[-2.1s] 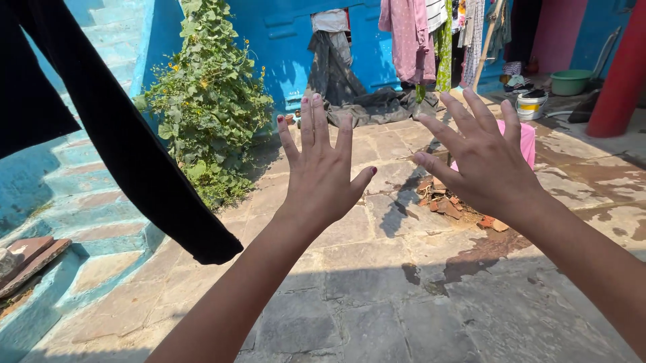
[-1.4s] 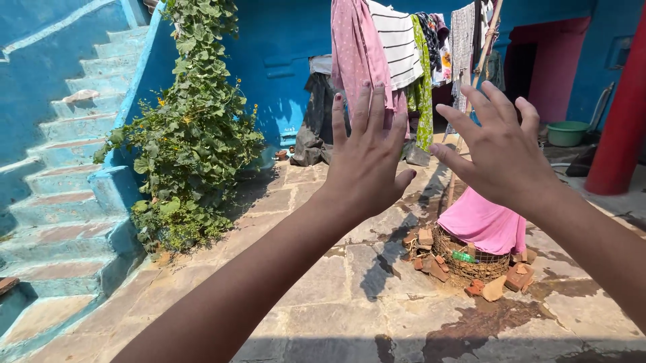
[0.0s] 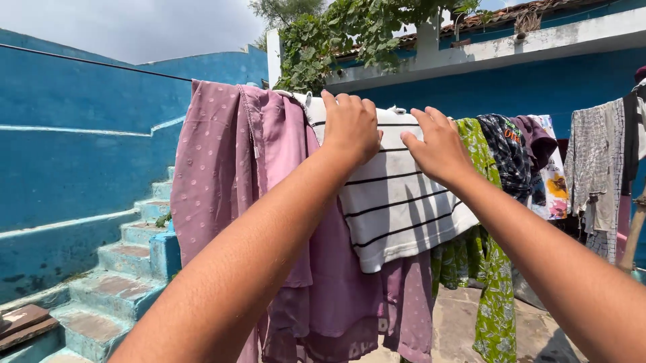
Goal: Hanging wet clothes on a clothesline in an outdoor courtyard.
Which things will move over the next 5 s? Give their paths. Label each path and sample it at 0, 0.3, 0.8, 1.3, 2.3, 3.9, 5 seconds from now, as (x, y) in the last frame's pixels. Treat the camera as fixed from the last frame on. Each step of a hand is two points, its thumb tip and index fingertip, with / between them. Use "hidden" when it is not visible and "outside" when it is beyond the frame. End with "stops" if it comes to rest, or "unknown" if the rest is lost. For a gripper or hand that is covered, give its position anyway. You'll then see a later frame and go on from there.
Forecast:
pink polka-dot blouse: (247, 182) (247, 182) (247, 182) (247, 182) (247, 182) outside hidden
white top with black stripes: (394, 192) (393, 196) (242, 196) outside outside hidden (99, 204)
left hand: (382, 129)/(362, 111) (362, 123)/(343, 117) (166, 110)/(130, 105) outside outside (84, 104)/(55, 135) outside
right hand: (401, 136)/(413, 108) (361, 143)/(372, 113) (221, 142)/(226, 106) (71, 153)/(95, 109) (45, 44)/(60, 76) unknown

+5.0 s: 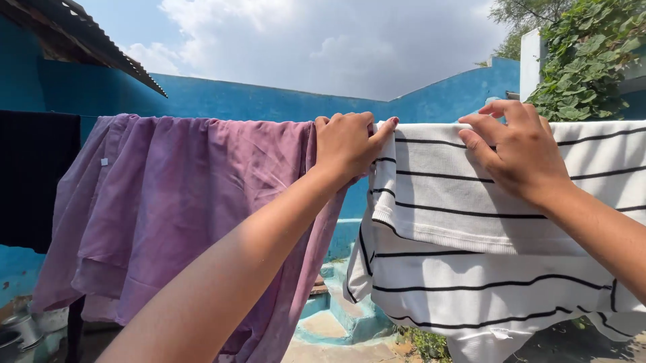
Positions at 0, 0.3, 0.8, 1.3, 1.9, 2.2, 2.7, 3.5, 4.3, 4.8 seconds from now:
pink polka-dot blouse: (207, 207) (211, 223) (211, 223) (211, 223) (223, 228) (208, 249) outside outside hidden hidden
white top with black stripes: (485, 217) (507, 224) (523, 222) (544, 243) (458, 229) (458, 229) (458, 229) hidden hidden hidden
left hand: (390, 121)/(365, 143) (393, 116)/(383, 118) (372, 117)/(375, 113) (420, 120)/(406, 114) (256, 203)/(225, 191) (243, 238)/(232, 240) outside outside unknown
right hand: (470, 136)/(475, 124) (597, 139)/(626, 128) (636, 125)/outside (601, 120)/(612, 112) (335, 217)/(332, 194) (258, 234)/(290, 235) (254, 348)/(279, 347) outside unknown

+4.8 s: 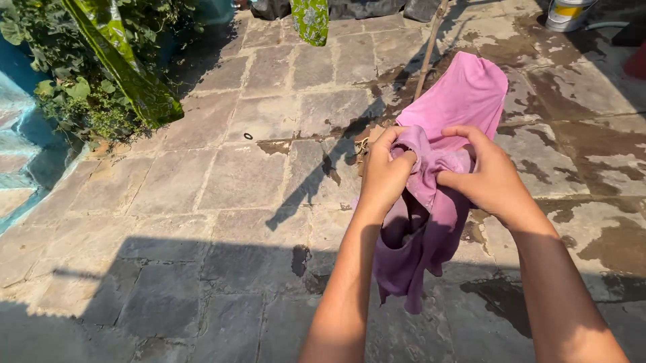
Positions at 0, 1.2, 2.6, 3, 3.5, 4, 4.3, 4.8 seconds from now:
pink polka-dot blouse: (424, 207) outside outside outside hidden hidden hidden hidden
left hand: (412, 153)/(417, 133) outside outside outside unknown
right hand: (440, 174)/(447, 143) outside outside unknown

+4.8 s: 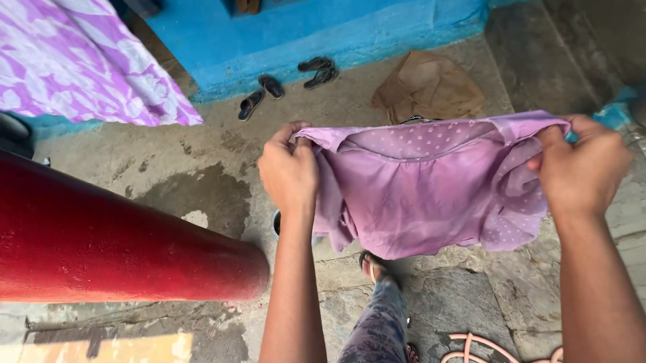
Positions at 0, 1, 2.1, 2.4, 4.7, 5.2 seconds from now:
pink polka-dot blouse: (424, 190) outside outside outside hidden hidden
left hand: (301, 138)/(304, 124) outside outside outside unknown
right hand: (547, 128)/(546, 130) outside outside outside unknown

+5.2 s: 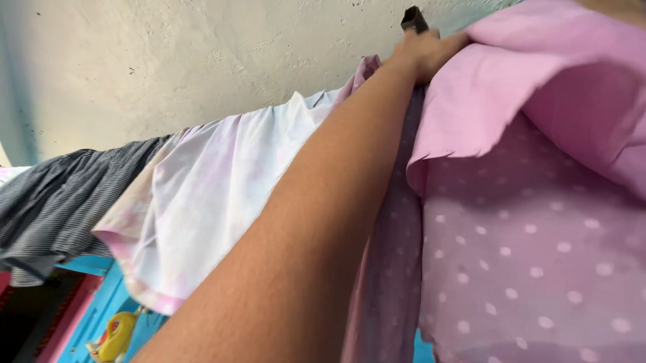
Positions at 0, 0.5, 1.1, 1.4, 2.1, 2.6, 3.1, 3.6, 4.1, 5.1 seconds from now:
pink polka-dot blouse: (515, 192) (455, 203) (450, 207) (461, 206) (467, 212) (445, 229) (413, 209) (413, 209) hidden hidden
white pastel tie-dye garment: (207, 197) (207, 197) (257, 227) (194, 194) (190, 191) (166, 198) (166, 198) (166, 198) hidden hidden
left hand: (466, 39)/(450, 51) (388, 91)/(366, 95) (319, 113)/(308, 113) (360, 123)/(345, 110) (338, 100)/(326, 104) (403, 127)/(373, 94) (401, 287)/(363, 194) outside/(242, 355) outside unknown

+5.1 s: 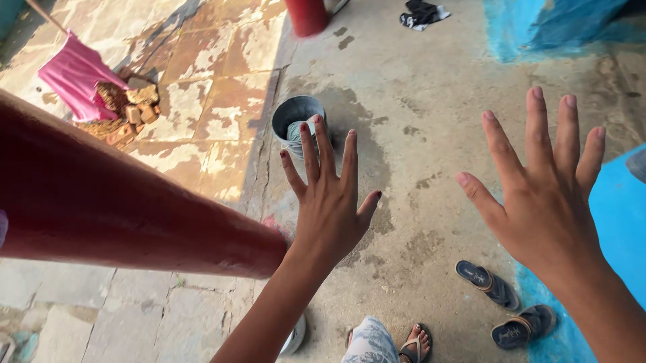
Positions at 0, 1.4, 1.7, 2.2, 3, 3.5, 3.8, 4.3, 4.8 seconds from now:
left hand: (379, 194)/(349, 129) outside outside outside outside outside outside outside outside
right hand: (460, 180)/(485, 118) outside outside outside outside outside outside outside outside

